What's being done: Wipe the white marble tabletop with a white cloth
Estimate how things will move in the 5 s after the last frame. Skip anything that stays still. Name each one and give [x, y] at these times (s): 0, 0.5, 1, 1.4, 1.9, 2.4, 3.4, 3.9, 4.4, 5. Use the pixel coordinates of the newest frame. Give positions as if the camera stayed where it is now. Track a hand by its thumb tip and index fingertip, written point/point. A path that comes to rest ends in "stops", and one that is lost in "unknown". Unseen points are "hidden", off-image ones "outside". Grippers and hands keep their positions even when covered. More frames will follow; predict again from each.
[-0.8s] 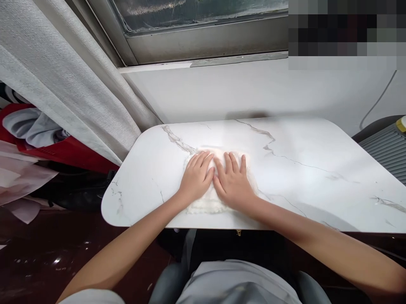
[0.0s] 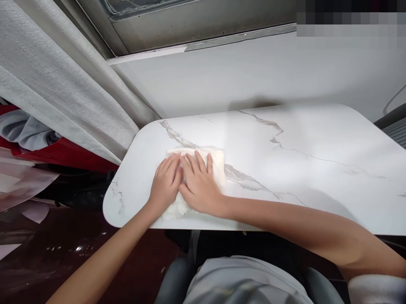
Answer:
white cloth: [190, 182] [198, 140] [199, 127] [193, 126] [182, 128] [177, 151] [147, 199] [167, 150] [174, 133] [166, 128]
left hand: [180, 167]/[186, 158] [192, 129]/[196, 124] [192, 117]/[196, 112] [185, 113]/[190, 111] [174, 118]/[179, 114] [166, 146]/[173, 138] [132, 189]/[140, 176] [155, 144]/[160, 136] [162, 125]/[164, 119] [156, 117]/[158, 115]
right hand: [181, 180]/[180, 158] [196, 133]/[195, 122] [197, 118]/[199, 112] [190, 115]/[191, 111] [178, 122]/[181, 113] [168, 151]/[174, 136] [129, 208]/[123, 182] [162, 147]/[165, 136] [173, 126]/[177, 118] [160, 129]/[166, 115]

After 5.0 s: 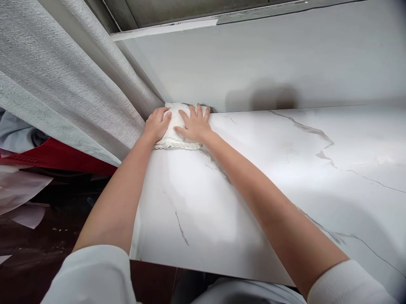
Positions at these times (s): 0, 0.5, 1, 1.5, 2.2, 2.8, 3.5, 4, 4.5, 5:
white cloth: [180, 127] [171, 135] [156, 167] [150, 207] [170, 152] [190, 133] [192, 181] [212, 228] [223, 171] [230, 132]
left hand: [168, 113]/[170, 110] [158, 122]/[161, 116] [143, 157]/[150, 141] [131, 197]/[137, 175] [156, 143]/[159, 134] [178, 123]/[181, 116] [179, 174]/[179, 156] [197, 222]/[198, 192] [210, 164]/[210, 149] [222, 123]/[224, 115]
right hand: [174, 128]/[180, 111] [161, 141]/[167, 121] unknown

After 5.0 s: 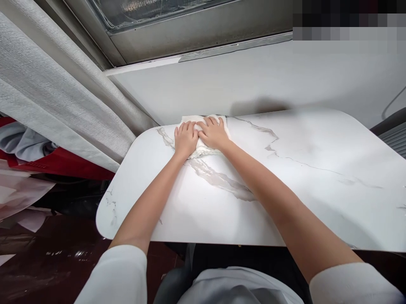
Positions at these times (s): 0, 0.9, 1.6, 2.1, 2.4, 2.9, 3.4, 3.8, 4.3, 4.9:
white cloth: [203, 137] [222, 139] [239, 202] [275, 220] [266, 176] [247, 134] [270, 129] [278, 140] [312, 205] [379, 217]
left hand: [194, 130]/[197, 123] [213, 132]/[214, 124] [233, 184]/[229, 179] [276, 206]/[268, 188] [269, 164]/[270, 154] [246, 123]/[249, 117] [269, 117]/[266, 113] [278, 130]/[273, 121] [320, 194]/[305, 168] [396, 207]/[378, 177]
right hand: [201, 131]/[197, 124] [221, 133]/[218, 126] [240, 189]/[230, 172] [276, 204]/[263, 178] [273, 164]/[265, 149] [249, 125]/[246, 116] [273, 118]/[267, 110] [282, 130]/[275, 121] [320, 189]/[305, 165] [397, 201]/[374, 174]

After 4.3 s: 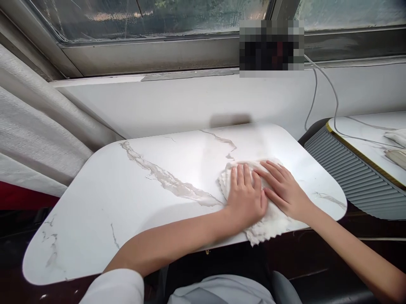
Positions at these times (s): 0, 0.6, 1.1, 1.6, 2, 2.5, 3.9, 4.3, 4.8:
white cloth: [260, 201] [302, 203] [276, 155] [265, 139] [276, 148] [307, 193] [244, 143] [238, 138] [228, 142]
left hand: [265, 192]/[255, 171] [309, 194]/[299, 173] [277, 144]/[276, 137] [268, 128]/[265, 123] [280, 139]/[273, 129] [314, 182]/[301, 162] [244, 130]/[244, 128] [238, 124]/[238, 124] [225, 130]/[225, 128]
right hand: [264, 187]/[253, 169] [309, 189]/[296, 171] [280, 144]/[272, 136] [268, 129]/[263, 123] [280, 140]/[273, 130] [314, 184]/[304, 164] [248, 134]/[242, 127] [242, 128]/[238, 123] [229, 132]/[227, 125]

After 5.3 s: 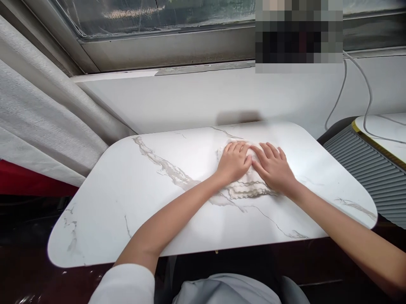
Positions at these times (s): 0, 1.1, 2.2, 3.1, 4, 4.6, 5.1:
white cloth: [246, 170] [231, 184] [210, 137] [198, 166] [173, 218] [178, 151] [174, 142]
left hand: [249, 155]/[250, 146] [227, 167]/[228, 156] [206, 123]/[210, 125] [198, 151]/[200, 144] [165, 199]/[171, 183] [171, 139]/[177, 135] [168, 130]/[173, 127]
right hand: [253, 160]/[251, 147] [232, 172]/[229, 157] [211, 125]/[211, 123] [201, 158]/[202, 146] [166, 212]/[169, 187] [182, 140]/[180, 136] [178, 131]/[180, 127]

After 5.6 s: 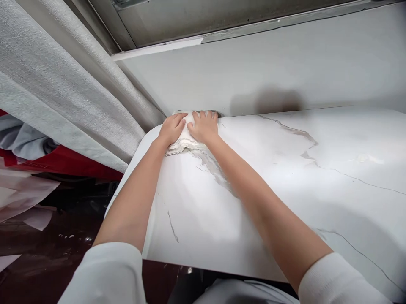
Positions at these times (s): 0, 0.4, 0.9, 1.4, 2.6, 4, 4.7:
white cloth: [189, 133] [182, 133] [173, 142] [157, 177] [159, 184] [202, 138] [210, 209]
left hand: [183, 120]/[188, 115] [176, 121]/[182, 116] [168, 130]/[173, 123] [152, 162]/[159, 150] [151, 170]/[155, 158] [195, 126]/[195, 119] [201, 191]/[202, 171]
right hand: [190, 122]/[194, 116] [182, 123]/[187, 117] [173, 136]/[181, 124] [155, 175]/[164, 155] [157, 182]/[157, 166] [201, 134]/[201, 123] [211, 209]/[208, 181]

